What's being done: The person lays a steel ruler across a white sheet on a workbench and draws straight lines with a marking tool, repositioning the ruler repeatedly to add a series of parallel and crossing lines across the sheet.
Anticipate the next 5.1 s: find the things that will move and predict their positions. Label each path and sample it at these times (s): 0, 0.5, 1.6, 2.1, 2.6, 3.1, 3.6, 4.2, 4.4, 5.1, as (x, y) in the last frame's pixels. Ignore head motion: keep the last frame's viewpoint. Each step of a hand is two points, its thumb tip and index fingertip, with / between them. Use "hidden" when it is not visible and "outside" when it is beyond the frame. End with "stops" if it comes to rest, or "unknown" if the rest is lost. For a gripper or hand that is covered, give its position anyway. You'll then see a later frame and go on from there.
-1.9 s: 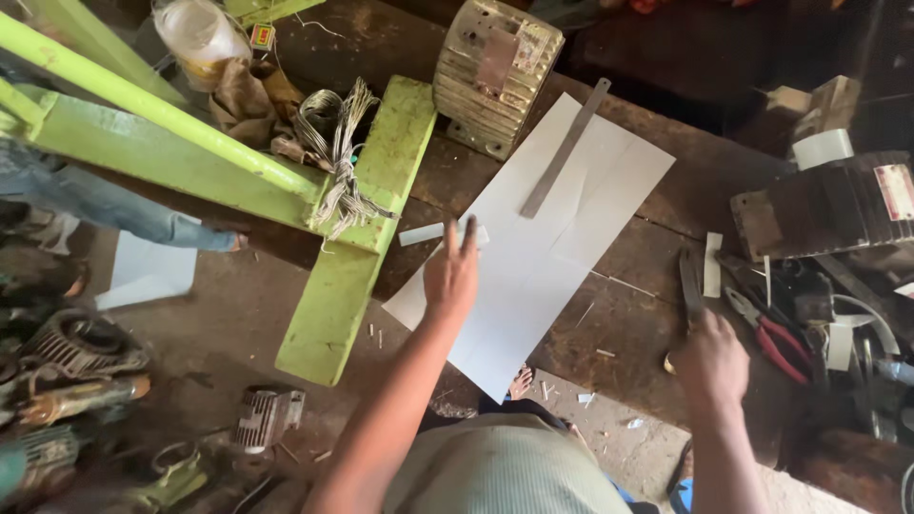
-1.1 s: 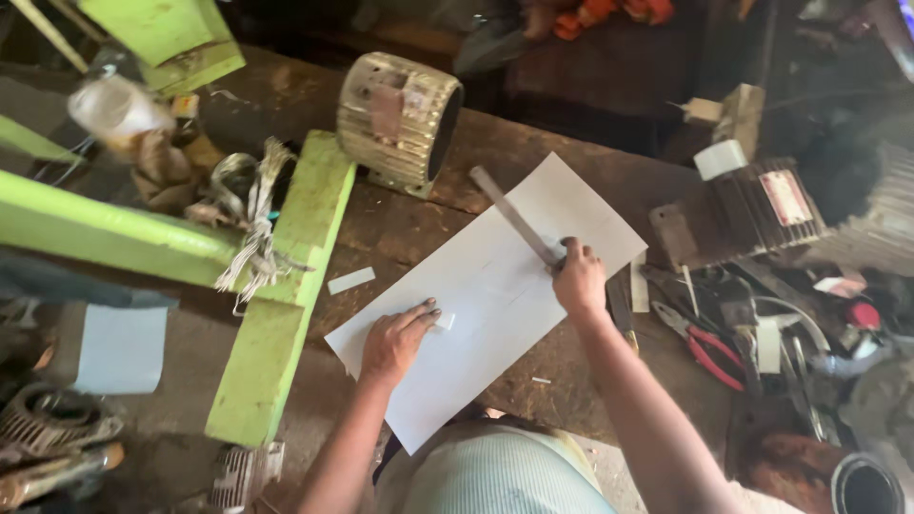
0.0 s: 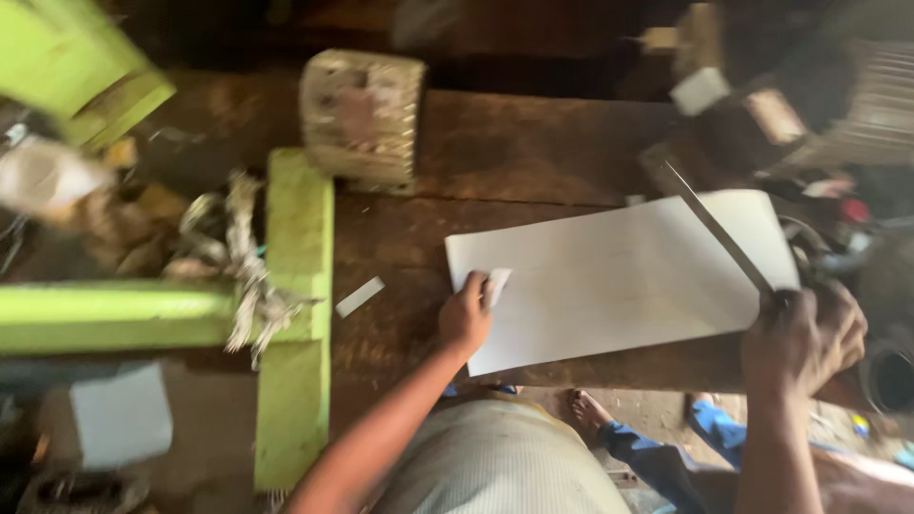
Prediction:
large white sheet: (621, 283) (653, 270) (630, 266) stops
steel ruler: (725, 237) (540, 284) (527, 277) (540, 271) stops
small folded white paper template: (497, 286) (429, 276) (421, 269) (421, 269) (421, 269) (426, 273) (459, 259) (474, 230) (473, 230) (467, 224)
short pencil stub: hidden hidden hidden hidden (484, 309) (483, 309) (489, 290) (490, 283) (491, 282) (484, 290)
left hand: (495, 283)/(489, 282) (423, 266)/(413, 264) (473, 323)/(454, 246) (429, 261)/(407, 254) (475, 289)/(490, 297) (428, 265)/(422, 247) (468, 245)/(457, 228) (468, 240)/(470, 214) (468, 240)/(469, 217) (463, 236)/(460, 214)
right hand: (763, 309)/(778, 304) (567, 331)/(570, 307) (519, 330)/(525, 289) (502, 326)/(505, 299) (485, 322)/(483, 317) (469, 311)/(477, 293) (482, 293)/(487, 284) (490, 290)/(490, 282) (493, 289)/(492, 282) (539, 278)/(543, 270)

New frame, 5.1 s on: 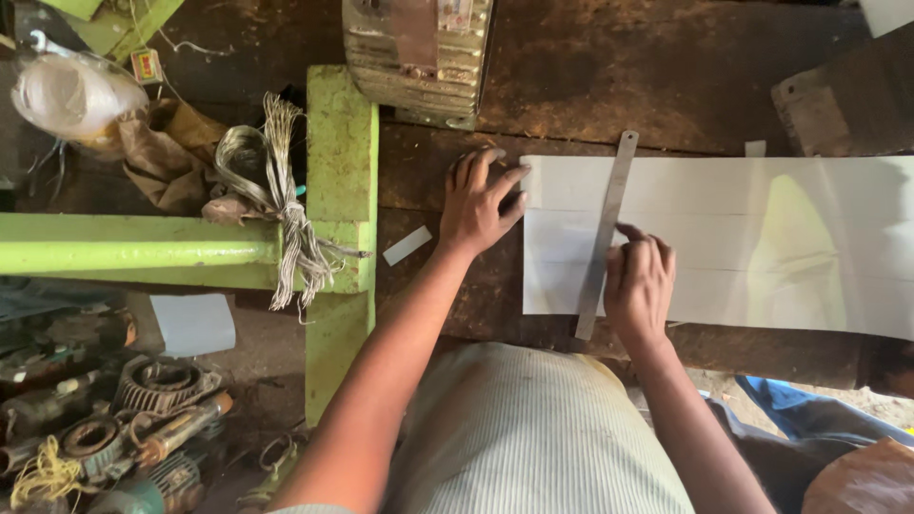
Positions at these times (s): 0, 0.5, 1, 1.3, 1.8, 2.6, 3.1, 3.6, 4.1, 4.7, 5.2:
steel ruler: (607, 236) (539, 228) (529, 219) (531, 215) (533, 214) (532, 213) (533, 213) (532, 214) (534, 213) (542, 211) (534, 213)
small folded white paper template: (531, 181) (487, 169) (462, 168) stops
short pencil stub: (544, 260) (538, 265) (544, 275) (543, 280) (543, 283) (541, 283) (542, 283) (542, 284) (574, 290) (523, 322) hidden
left hand: (525, 195)/(523, 168) (485, 183)/(476, 159) (528, 250)/(533, 203) (534, 253)/(531, 193) (532, 261)/(531, 195) (533, 263)/(533, 196) (533, 262)/(533, 195) (529, 260)/(531, 194) (519, 275)/(535, 204) (536, 229)/(541, 192) (546, 227)/(556, 190)
right hand: (612, 252)/(616, 242) (532, 267)/(548, 257) (533, 286)/(554, 273) (532, 288)/(555, 281) (531, 290)/(554, 282) (531, 289)/(558, 285) (531, 289)/(557, 285) (532, 292)/(558, 285) (571, 297)/(577, 296) (526, 328)/(532, 316) (515, 332)/(515, 307)

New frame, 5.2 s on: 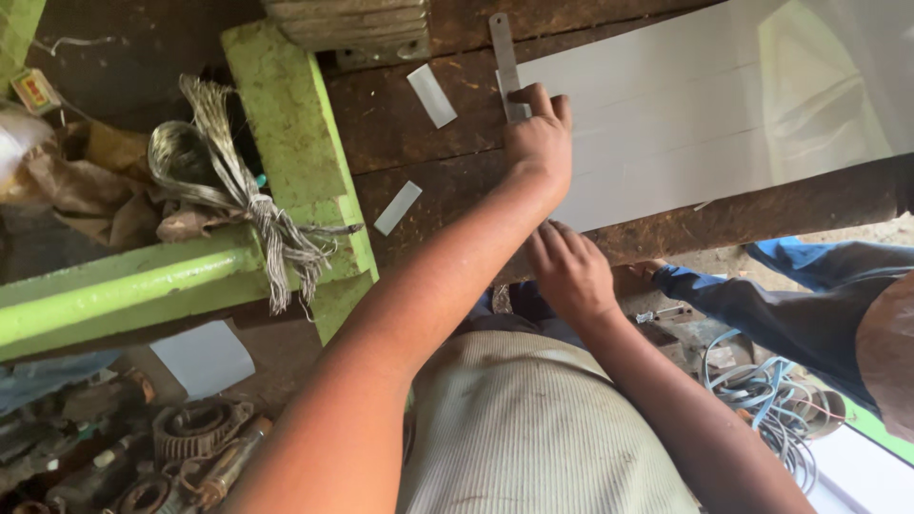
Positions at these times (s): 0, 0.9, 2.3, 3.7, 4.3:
steel ruler: (520, 131) (518, 133) (518, 131) (539, 124) (535, 130)
short pencil stub: hidden hidden hidden (521, 165) (514, 109)
left hand: (539, 137)/(540, 92) (535, 149)/(545, 99) (535, 156)/(554, 101) (529, 166)/(547, 133) (523, 181)/(543, 152)
right hand: (541, 255)/(534, 228) (536, 249)/(534, 228) (517, 237)/(512, 218) (526, 152)/(515, 156) (519, 98)/(512, 100)

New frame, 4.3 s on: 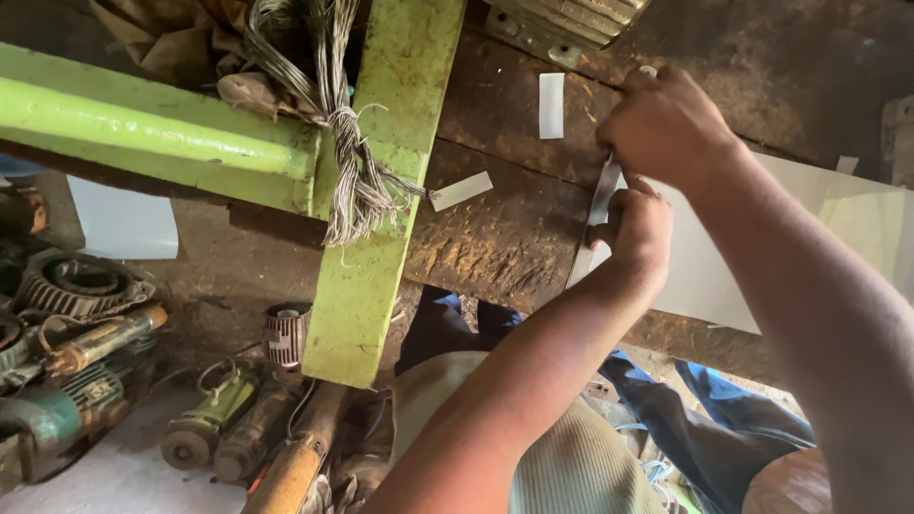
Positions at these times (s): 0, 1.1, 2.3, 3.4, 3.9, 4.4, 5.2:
steel ruler: (608, 183) (569, 161) (564, 169) stops
small folded white paper template: (551, 106) (551, 106) (562, 117) (627, 163) (613, 145) (619, 150) (624, 150)
short pencil stub: (611, 157) (692, 194) (647, 254) (631, 257) (648, 222) stops
left hand: (577, 224)/(606, 207) (570, 194)/(601, 152) (531, 136)/(554, 93) (602, 193)/(605, 176) (607, 177)/(616, 146) (608, 169)/(621, 135) (615, 168)/(624, 133)
right hand: (621, 151)/(614, 149) (700, 202)/(704, 194) (650, 267)/(648, 254) (638, 268)/(638, 250) (657, 238)/(658, 217) stops

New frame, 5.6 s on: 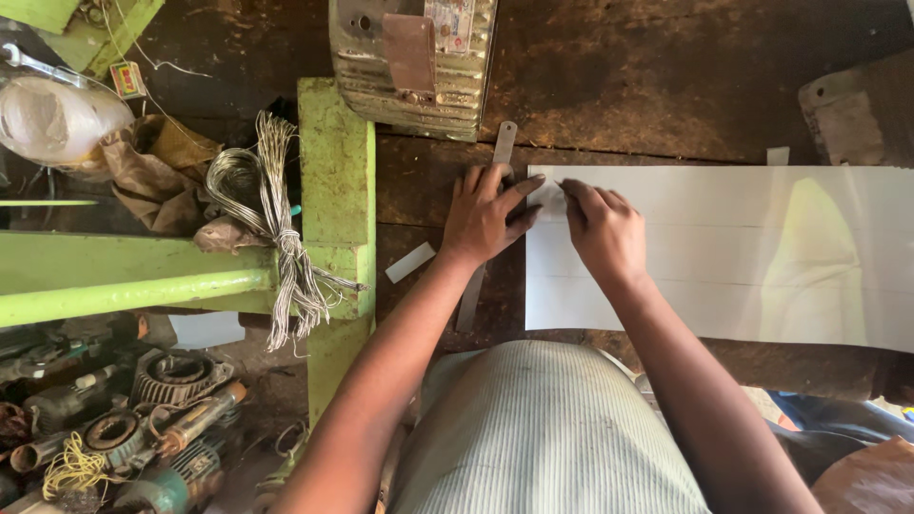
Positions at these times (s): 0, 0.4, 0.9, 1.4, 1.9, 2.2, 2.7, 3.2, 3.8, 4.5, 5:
steel ruler: (486, 227) (486, 227) (486, 227) (486, 227) (486, 227) (486, 227) (486, 227) (481, 224) (472, 228) (496, 202) (534, 252)
small folded white paper template: (547, 196) (546, 195) (539, 308) (534, 321) (535, 322) (536, 323) (537, 321) (666, 285) (703, 268) stops
short pencil stub: (564, 188) (561, 173) (601, 320) (598, 346) (570, 357) (554, 331) (553, 319) (591, 323) (561, 319) (571, 309) (566, 323)
left hand: (536, 214)/(540, 178) (537, 214)/(540, 178) (535, 320)/(541, 290) (527, 344)/(532, 314) (531, 345)/(533, 315) (529, 345)/(533, 317) (529, 344)/(534, 316) (495, 262)/(482, 237) (459, 185)/(456, 176) (493, 184)/(481, 174) (546, 230)/(513, 194)
right hand: (572, 198)/(569, 183) (569, 188)/(564, 173) (612, 331)/(609, 314) (609, 361)/(607, 342) (576, 372)/(574, 354) (559, 344)/(560, 329) (560, 332)/(558, 318) (595, 326)/(603, 319) (555, 320)/(580, 314) (562, 309)/(585, 299) (557, 320)/(577, 310)

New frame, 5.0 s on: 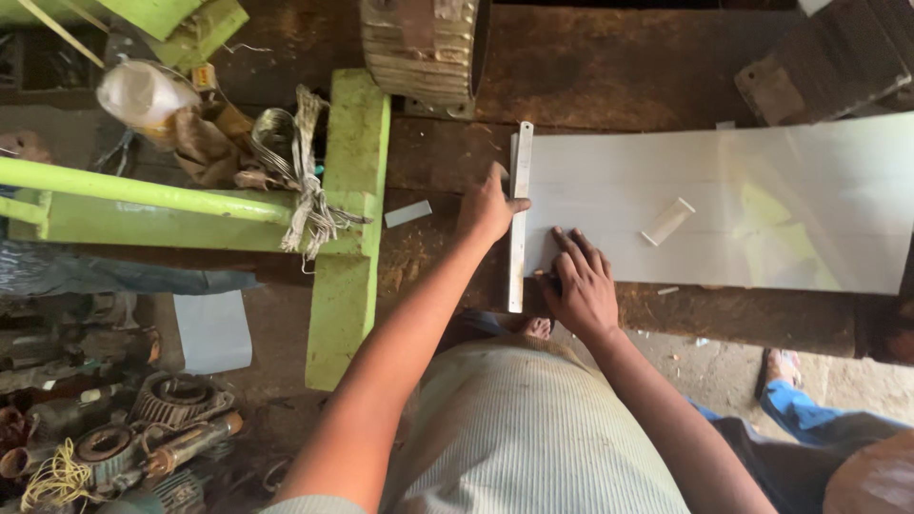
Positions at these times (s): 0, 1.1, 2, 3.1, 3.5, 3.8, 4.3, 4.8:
steel ruler: (520, 217) (520, 213) (521, 212) (524, 210) (527, 211) (528, 213) (523, 214) (489, 217)
small folded white paper template: (667, 221) (667, 221) (667, 221) (667, 221) (667, 221) (667, 221) (669, 222) (529, 290)
short pencil stub: (548, 277) (545, 275) (545, 275) (538, 247) (534, 219) hidden hidden hidden
left hand: (531, 201)/(502, 172) (515, 254)/(517, 164) (512, 261)/(517, 166) (518, 261)/(521, 167) (521, 210)/(529, 166) (514, 251)/(521, 181) (517, 261)/(520, 166) (491, 226)/(500, 183)
right hand: (540, 273)/(558, 265) (523, 291)/(558, 265) (524, 295)/(558, 269) (537, 265)/(536, 256) (537, 232)/(532, 216) (540, 156)/(543, 154) (665, 248)/(671, 230) (537, 324)/(543, 313)

